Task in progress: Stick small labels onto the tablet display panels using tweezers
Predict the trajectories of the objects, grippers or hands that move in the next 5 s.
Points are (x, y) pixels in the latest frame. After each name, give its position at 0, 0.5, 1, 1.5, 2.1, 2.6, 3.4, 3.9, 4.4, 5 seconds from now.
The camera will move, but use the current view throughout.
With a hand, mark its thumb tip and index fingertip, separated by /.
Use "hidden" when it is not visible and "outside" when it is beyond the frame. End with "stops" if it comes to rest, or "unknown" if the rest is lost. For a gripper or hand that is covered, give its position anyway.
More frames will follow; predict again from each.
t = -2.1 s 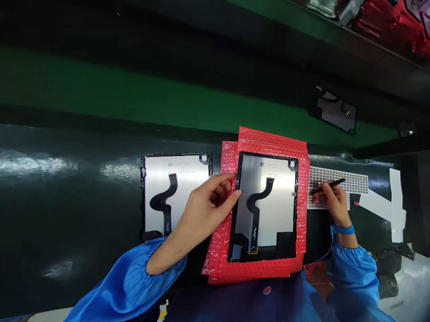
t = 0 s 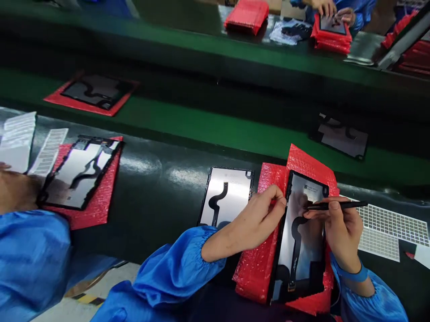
black tweezers: (336, 205) (380, 218) (333, 214) (337, 215) (383, 208) (363, 200) (365, 197) (377, 200) (357, 217) (355, 216)
tablet display panel with flex cable: (300, 237) (282, 128) (237, 127) stops
red bubble wrap sleeve: (304, 224) (286, 134) (240, 127) stops
tablet display panel with flex cable: (341, 137) (341, 137) (341, 137) (330, 130) (302, 247) (298, 228) (296, 227) (308, 226) (297, 225) (299, 226)
left hand: (287, 203)/(282, 210) (264, 115)/(253, 99) (285, 121)/(280, 118) (307, 118)/(300, 122) (312, 310)/(299, 247) outside (281, 203)/(288, 180) (294, 216)/(318, 199) (323, 254)/(325, 229) (324, 253)/(326, 228)
right hand: (330, 200)/(324, 201) (375, 211)/(365, 210) (326, 211)/(320, 208) (330, 210)/(323, 207) (390, 205)/(375, 202) (360, 194)/(352, 195) (358, 193)/(354, 195) (375, 195)/(364, 199) (355, 211)/(345, 216) (351, 210)/(343, 215)

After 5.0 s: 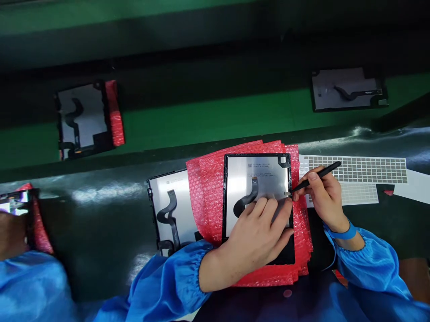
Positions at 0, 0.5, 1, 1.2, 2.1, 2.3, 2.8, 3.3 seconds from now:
black tweezers: (316, 177) (316, 176) (338, 187) (339, 186) (342, 179) (320, 174) (240, 173) (239, 174)
left hand: (290, 228)/(289, 200) (291, 226)/(290, 195) (290, 224)/(289, 191) (293, 230)/(292, 197) (226, 200)/(223, 180) (225, 205)/(220, 185) (226, 208)/(217, 186) (225, 208)/(221, 196)
right hand: (309, 172)/(304, 179) (310, 171)/(306, 178) (328, 185)/(325, 187) (327, 185)/(324, 188) (335, 174)/(333, 181) (305, 170)/(305, 179) (225, 171)/(236, 178) (224, 173)/(236, 179)

